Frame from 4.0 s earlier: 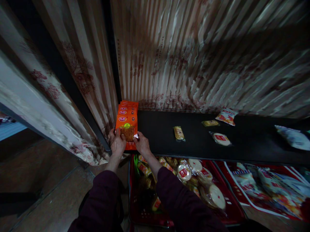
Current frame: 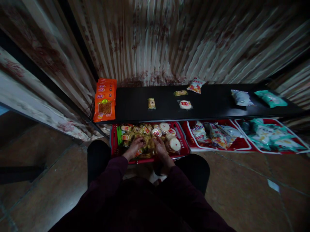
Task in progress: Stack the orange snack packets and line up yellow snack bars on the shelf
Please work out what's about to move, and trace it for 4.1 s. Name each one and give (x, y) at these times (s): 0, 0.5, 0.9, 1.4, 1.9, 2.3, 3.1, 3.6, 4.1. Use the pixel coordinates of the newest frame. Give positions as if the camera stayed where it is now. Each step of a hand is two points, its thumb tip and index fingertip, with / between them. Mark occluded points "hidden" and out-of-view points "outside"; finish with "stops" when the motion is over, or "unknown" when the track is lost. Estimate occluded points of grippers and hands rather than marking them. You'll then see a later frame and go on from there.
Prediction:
round white rice cracker pack: (175, 144) (175, 144) (175, 144) (174, 144) (165, 143) (152, 143) (155, 140) (157, 141) (161, 143)
right hand: (154, 139)/(154, 135) (151, 140)/(152, 136) (149, 142)/(151, 135) (170, 141)/(172, 135) (164, 139)/(167, 135) (151, 139)/(154, 134) (157, 140)/(158, 135) (160, 141)/(163, 136) (147, 139)/(145, 136)

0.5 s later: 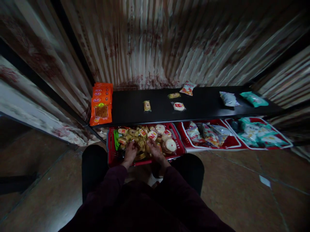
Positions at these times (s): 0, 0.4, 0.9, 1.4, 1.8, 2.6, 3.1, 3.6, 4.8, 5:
round white rice cracker pack: (170, 145) (170, 145) (169, 144) (161, 144) (148, 144) (151, 142) (153, 142) (157, 144) stops
left hand: (136, 149)/(136, 143) (140, 146)/(139, 139) (139, 153)/(136, 142) (139, 152)/(137, 144) (139, 152)/(136, 143) (141, 154)/(140, 147) (139, 150)/(138, 149) (138, 150)/(136, 144) (129, 145)/(126, 142) (129, 144)/(126, 141)
right hand: (147, 142)/(148, 138) (145, 144)/(146, 137) (165, 141)/(167, 135) (159, 140)/(163, 136) (147, 141)/(150, 136) (153, 142)/(154, 137) (155, 142)/(158, 137) (143, 141)/(141, 138) (139, 141)/(139, 138) (139, 141)/(139, 138)

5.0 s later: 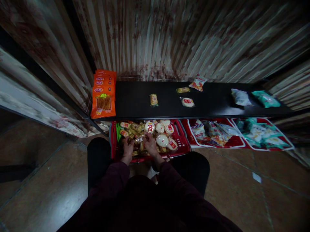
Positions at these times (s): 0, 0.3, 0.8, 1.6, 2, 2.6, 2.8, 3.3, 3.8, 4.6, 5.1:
yellow snack bar with red label: (124, 133) (124, 133) (128, 133) (133, 132) (137, 130) (138, 126) (138, 122) (138, 115) (138, 110) (133, 108) (132, 105)
left hand: (133, 140)/(130, 136) (130, 140)/(130, 135) (124, 136)/(128, 130) (136, 132)/(134, 131) (135, 134)/(136, 128) (135, 129)/(137, 125) (135, 126)/(136, 120) (134, 119)/(134, 112) (134, 114)/(134, 112) (129, 111)/(133, 111) (129, 106)/(132, 107)
right hand: (144, 137)/(144, 133) (143, 136)/(141, 132) (140, 136)/(138, 132) (136, 135)/(134, 131) (138, 132)/(137, 129) (140, 130)/(142, 124) (140, 126)/(141, 120) (139, 120)/(140, 114) (139, 115)/(141, 109) (137, 114)/(135, 108) (134, 111)/(134, 105)

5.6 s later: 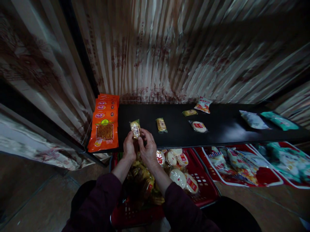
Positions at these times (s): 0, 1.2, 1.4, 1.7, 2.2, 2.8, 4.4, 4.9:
yellow snack bar with red label: (136, 129) (135, 123) (134, 124) (132, 123) (130, 119) (127, 110) (124, 101) (122, 101)
left hand: (133, 132)/(136, 131) (132, 130)/(132, 124) (132, 131)/(131, 125) (132, 131)/(130, 124) (130, 127)/(130, 121) (130, 117)/(130, 114) (125, 106)/(126, 106) unknown
right hand: (141, 138)/(139, 130) (136, 130)/(135, 126) (135, 130)/(134, 126) (134, 129)/(133, 125) (132, 124)/(131, 122) (129, 115)/(128, 116) (126, 107)/(126, 104) (125, 106)/(124, 105)

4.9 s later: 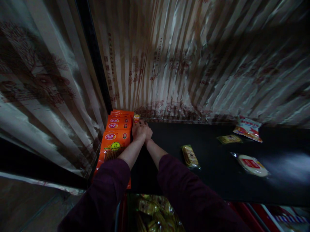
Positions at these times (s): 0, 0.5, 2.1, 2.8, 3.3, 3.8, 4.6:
yellow snack bar with red label: hidden hidden (140, 194) (140, 194) (140, 194) (141, 196) (154, 210)
right hand: (139, 125)/(138, 123) (142, 130)/(142, 124) outside/(159, 210) (147, 207)/(143, 192) (145, 205)/(142, 195) (146, 205)/(142, 191) (160, 221)/(154, 203)

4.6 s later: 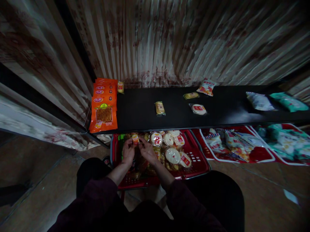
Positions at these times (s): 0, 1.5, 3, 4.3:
yellow snack bar with red label: (135, 139) (142, 125) (137, 120) (134, 118)
left hand: (134, 144)/(133, 140) (137, 130)/(139, 127) (137, 125)/(134, 120) (137, 127)/(134, 121)
right hand: (140, 143)/(136, 137) (144, 131)/(144, 123) (145, 126)/(139, 121) (138, 126)/(133, 120)

